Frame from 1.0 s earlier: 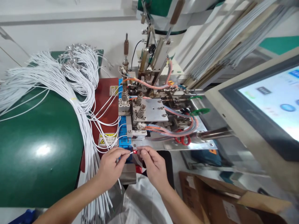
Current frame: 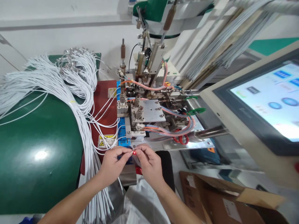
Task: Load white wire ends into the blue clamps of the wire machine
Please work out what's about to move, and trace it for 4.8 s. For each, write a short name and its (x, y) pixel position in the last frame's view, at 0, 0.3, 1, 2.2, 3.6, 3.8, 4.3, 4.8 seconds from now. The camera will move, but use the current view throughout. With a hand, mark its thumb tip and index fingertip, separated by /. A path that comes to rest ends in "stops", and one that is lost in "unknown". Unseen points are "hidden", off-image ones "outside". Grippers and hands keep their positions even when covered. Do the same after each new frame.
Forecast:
white wire: (127, 154) (127, 153) (128, 155) (127, 152) (126, 151) (126, 151) (120, 139) (120, 139)
white wire: hidden hidden hidden hidden hidden hidden (116, 186) (130, 156)
left hand: (130, 152)/(133, 153) (130, 152)/(132, 154) (129, 155)/(132, 158) (126, 153)/(128, 143) (116, 157)/(123, 156) (118, 157)/(123, 154) (117, 181)/(113, 184) (132, 158)/(137, 155)
right hand: (138, 149)/(135, 153) (135, 150)/(134, 152) (135, 152)/(136, 157) (136, 149)/(134, 152) (134, 145)/(135, 155) (136, 144)/(136, 152) (151, 146)/(146, 155) (140, 153)/(137, 157)

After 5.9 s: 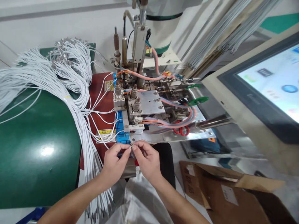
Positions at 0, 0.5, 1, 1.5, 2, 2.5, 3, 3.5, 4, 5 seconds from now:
white wire: (127, 148) (127, 149) (127, 153) (127, 147) (126, 147) (123, 145) (124, 145) (117, 133) stops
white wire: hidden hidden hidden hidden hidden hidden hidden (105, 172) (131, 152) (130, 148)
left hand: (129, 149)/(130, 149) (128, 149)/(129, 150) (127, 154)/(130, 157) (127, 148)/(128, 150) (122, 150)/(126, 146) (118, 146)/(122, 148) (118, 146)/(121, 147) (110, 183)/(107, 184) (125, 152)/(130, 151) (130, 150)/(133, 148)
right hand: (134, 146)/(133, 148) (134, 146)/(132, 150) (133, 152)/(133, 155) (133, 146)/(132, 149) (134, 144)/(133, 148) (134, 143)/(133, 148) (133, 139)/(134, 149) (149, 137)/(145, 146) (145, 151)/(139, 150) (137, 148)/(136, 151)

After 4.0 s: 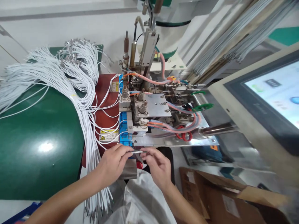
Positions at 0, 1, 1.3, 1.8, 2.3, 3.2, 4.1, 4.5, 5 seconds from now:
left hand: (128, 152)/(132, 152) (133, 151)/(136, 149) (132, 151)/(136, 153) (131, 153)/(133, 161) (130, 149)/(131, 157) (130, 150)/(131, 152) (129, 149)/(130, 152) (128, 152)/(130, 155) (130, 149)/(130, 151)
right hand: (148, 153)/(142, 151) (140, 149)/(138, 152) (139, 149)/(138, 154) (137, 151)/(137, 155) (138, 149)/(137, 154) (136, 148)/(135, 153) (135, 147)/(134, 151) (135, 150)/(134, 153) (135, 148)/(134, 155)

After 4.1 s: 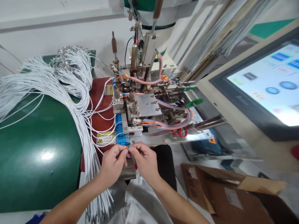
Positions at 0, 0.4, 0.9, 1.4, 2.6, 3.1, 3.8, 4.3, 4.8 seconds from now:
white wire: (126, 149) (125, 152) (126, 149) (126, 149) (123, 147) (117, 136) stops
white wire: hidden hidden hidden hidden hidden (113, 170) (129, 163) (128, 152) (127, 152)
left hand: (126, 150)/(127, 153) (124, 153)/(127, 156) (126, 150)/(127, 152) (126, 150)/(128, 144) (117, 148)/(122, 149) (115, 170)/(116, 167) (125, 163)/(126, 165) (126, 155)/(130, 149) (127, 154)/(129, 153)
right hand: (131, 147)/(130, 152) (131, 150)/(130, 154) (131, 149)/(130, 155) (132, 148)/(132, 152) (132, 142)/(133, 151) (146, 137)/(143, 144) (142, 159)/(136, 159) (135, 151)/(133, 152) (133, 151)/(131, 154)

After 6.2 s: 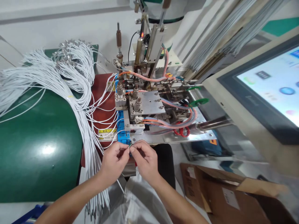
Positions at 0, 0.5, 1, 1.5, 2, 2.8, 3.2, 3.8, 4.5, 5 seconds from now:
white wire: (127, 148) (127, 147) (127, 145) (125, 144) (125, 143) (118, 132) stops
white wire: hidden hidden hidden hidden hidden (126, 151) (129, 146) stops
left hand: (127, 149)/(128, 150) (129, 149)/(130, 141) (121, 148)/(126, 147) (119, 144)/(122, 145) (118, 145)/(122, 147) (121, 152)/(119, 155) (127, 148)/(131, 145) (129, 147)/(132, 147) (126, 145)/(128, 147) (127, 147)/(129, 149)
right hand: (133, 147)/(132, 152) (133, 146)/(133, 150) (136, 143)/(133, 147) (135, 143)/(134, 146) (134, 138)/(134, 147) (142, 149)/(137, 151) (136, 146)/(134, 148) (136, 144)/(134, 146) (133, 143)/(132, 146) (134, 145)/(133, 149)

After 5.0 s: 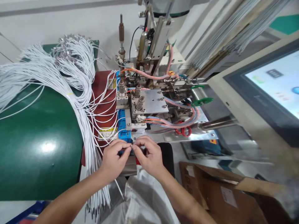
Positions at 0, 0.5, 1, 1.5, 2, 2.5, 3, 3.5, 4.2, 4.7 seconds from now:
white wire: (128, 146) (129, 145) (129, 145) (126, 143) (126, 142) (119, 131) stops
white wire: hidden hidden hidden hidden hidden hidden (132, 155) (134, 149) (131, 148) (131, 153)
left hand: (128, 147)/(131, 148) (128, 145)/(130, 147) (126, 147)/(129, 144) (118, 144)/(122, 146) (117, 146)/(123, 147) (119, 151)/(122, 146) (121, 157)/(122, 155) (131, 152)/(136, 146) (132, 151)/(134, 151) (131, 154)/(134, 157)
right hand: (136, 145)/(135, 148) (135, 144)/(134, 149) (137, 143)/(136, 148) (135, 142)/(135, 146) (134, 139)/(135, 147) (146, 134)/(143, 142) (156, 142)/(146, 147) (143, 147)/(139, 147) (137, 147)/(136, 150) (137, 151)/(136, 155)

